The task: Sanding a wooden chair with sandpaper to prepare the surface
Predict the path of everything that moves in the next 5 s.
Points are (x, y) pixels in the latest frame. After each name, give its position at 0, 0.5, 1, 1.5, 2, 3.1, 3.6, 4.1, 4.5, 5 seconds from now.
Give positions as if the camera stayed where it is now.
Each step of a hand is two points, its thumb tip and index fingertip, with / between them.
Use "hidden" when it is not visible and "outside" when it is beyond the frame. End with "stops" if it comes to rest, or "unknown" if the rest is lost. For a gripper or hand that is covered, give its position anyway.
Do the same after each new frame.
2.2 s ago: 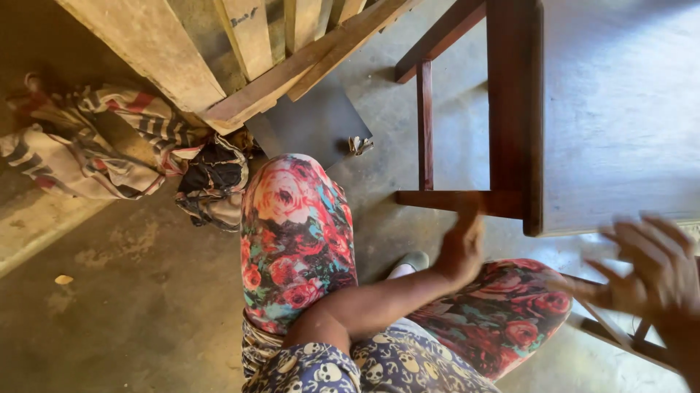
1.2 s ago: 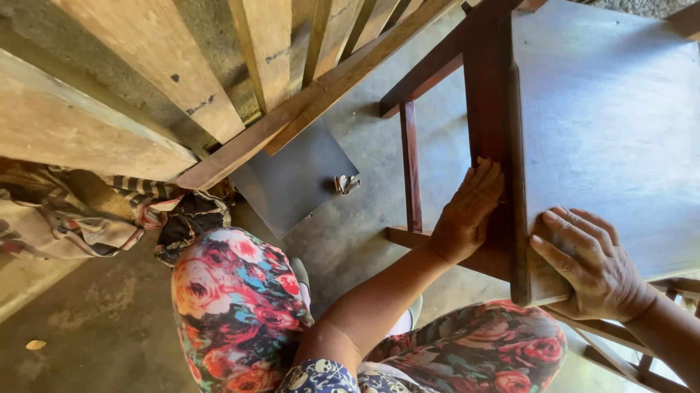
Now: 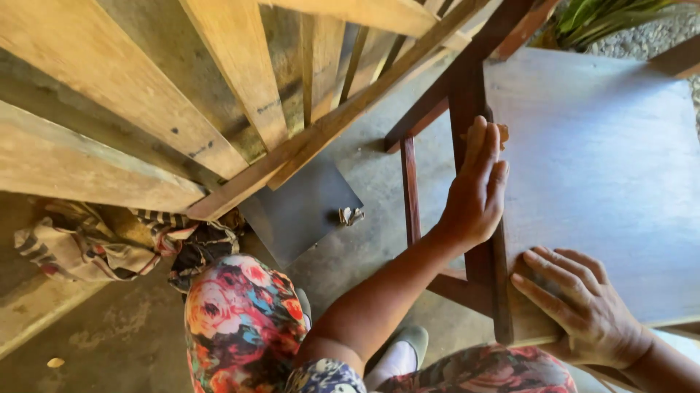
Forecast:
folded brown sandpaper: (498, 133) (487, 89) (471, 73) (458, 61) (447, 50) (446, 67) (419, 100) (401, 124) (389, 138) (400, 120)
left hand: (506, 155)/(495, 113) (499, 109)/(483, 68) (483, 47)/(500, 12) (491, 49)/(506, 20) (454, 66)/(463, 41) (445, 96)/(447, 69) (413, 125)/(419, 119) (393, 132)/(399, 129) (389, 133)/(399, 136) (397, 124)/(401, 116)
right hand: (521, 333)/(516, 274) (517, 331)/(516, 271) (521, 326)/(522, 277) (539, 308)/(526, 281) (535, 306)/(521, 276) (541, 311)/(532, 305) unknown

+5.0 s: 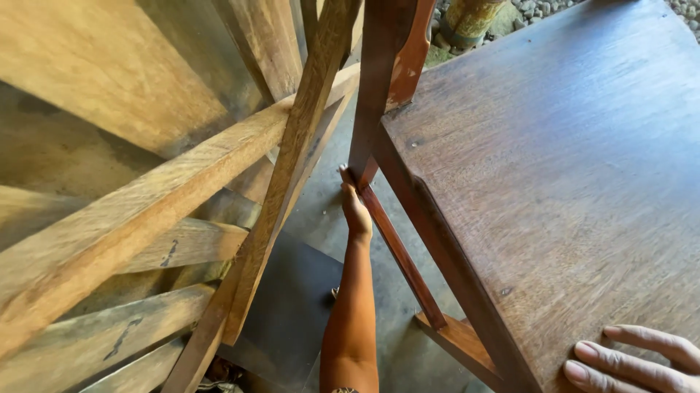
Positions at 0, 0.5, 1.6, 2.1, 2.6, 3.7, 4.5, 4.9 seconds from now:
folded brown sandpaper: (346, 174) (358, 134) (355, 122) (360, 109) (357, 89) (368, 118) (363, 122) (364, 115)
left hand: (343, 182)/(345, 167) (366, 158)/(358, 129) (357, 135)/(360, 102) (359, 137)/(381, 126) (368, 116)/(362, 71) (385, 165)/(394, 138) (387, 155)/(376, 115) (396, 154)/(381, 112)
right hand: (571, 390)/(559, 371) outside outside/(554, 372) outside/(558, 376) outside/(555, 371) outside/(560, 371) outside/(552, 349) outside/(556, 344)

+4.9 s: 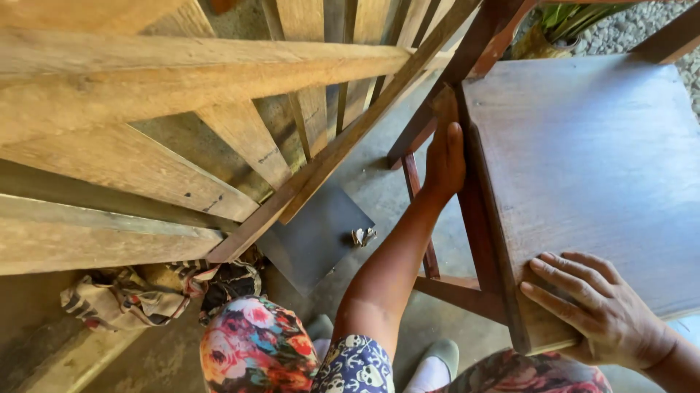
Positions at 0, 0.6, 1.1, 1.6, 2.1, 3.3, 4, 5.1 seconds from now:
folded brown sandpaper: (444, 104) (445, 133) (449, 172) (472, 234) (473, 240) (482, 279) (455, 298) (487, 215)
left hand: (457, 135)/(454, 107) (459, 169)/(452, 139) (462, 186)/(455, 154) (480, 264)/(475, 220) (486, 270)/(490, 225) (503, 328)/(496, 275) (438, 306)/(448, 297) (505, 219)/(484, 213)
right hand: (542, 341)/(526, 282) (539, 345)/(527, 279) (543, 331)/(528, 273) (537, 324)/(529, 270) (535, 323)/(526, 273) (533, 301)/(527, 264) (536, 294)/(532, 257) (539, 299)/(531, 260)

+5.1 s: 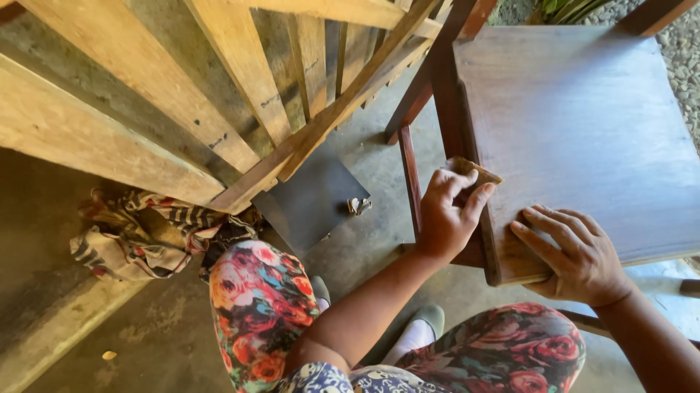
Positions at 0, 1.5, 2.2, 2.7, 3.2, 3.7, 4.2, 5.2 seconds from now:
folded brown sandpaper: (475, 175) (446, 111) (460, 84) (458, 79) (456, 75) (459, 102) (467, 133) (474, 145)
left hand: (490, 178)/(472, 174) (449, 102)/(440, 129) (465, 81)/(447, 101) (460, 66)/(442, 88) (463, 66)/(445, 86) (461, 93)/(445, 111) (467, 118)/(446, 138) (477, 131)/(459, 148)

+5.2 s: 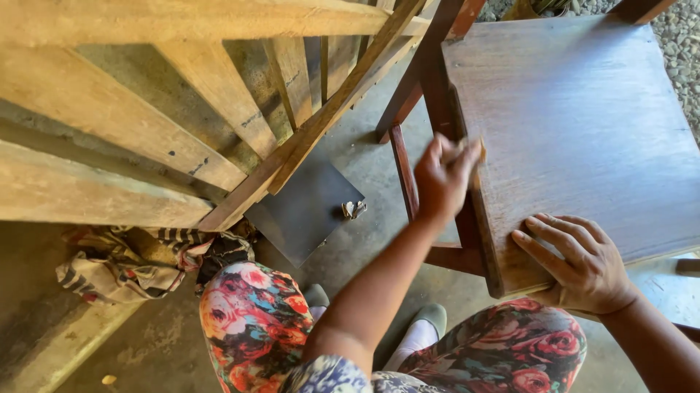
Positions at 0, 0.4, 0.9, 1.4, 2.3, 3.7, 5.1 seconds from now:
folded brown sandpaper: (471, 156) (468, 164) (450, 119) (464, 149) (441, 51) (439, 46) (451, 104)
left hand: (473, 141)/(456, 160) (472, 150)/(455, 161) (449, 115)/(438, 141) (462, 147)/(457, 146) (440, 49)/(437, 77) (439, 43)/(431, 78) (453, 105)/(449, 119)

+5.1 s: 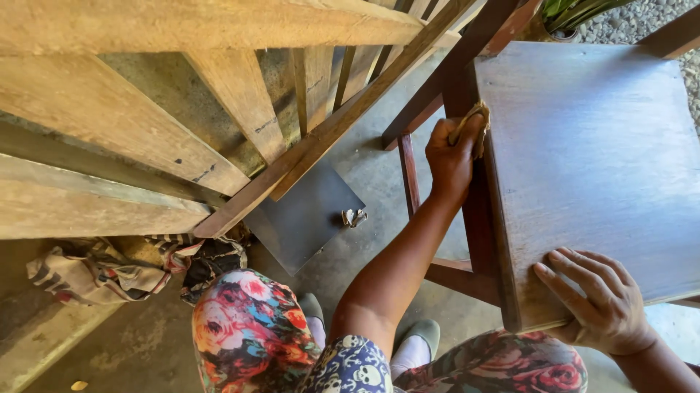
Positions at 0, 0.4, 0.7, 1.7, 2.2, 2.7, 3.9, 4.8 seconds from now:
folded brown sandpaper: (476, 124) (488, 104) (483, 92) (505, 212) (511, 267) (507, 248) (480, 127) (481, 241)
left hand: (478, 125)/(471, 139) (489, 94)/(468, 119) (483, 90)/(464, 117) (506, 203)/(479, 216) (512, 256)/(483, 267) (512, 238)/(485, 255) (477, 124)/(467, 144) (477, 234)/(465, 230)
right hand: (529, 303)/(538, 265) (528, 301)/(538, 260) (532, 296)/(537, 258) (534, 295)/(536, 256) (531, 289)/(534, 253) (530, 289)/(534, 252) (524, 301)/(537, 261) (521, 302)/(532, 264)

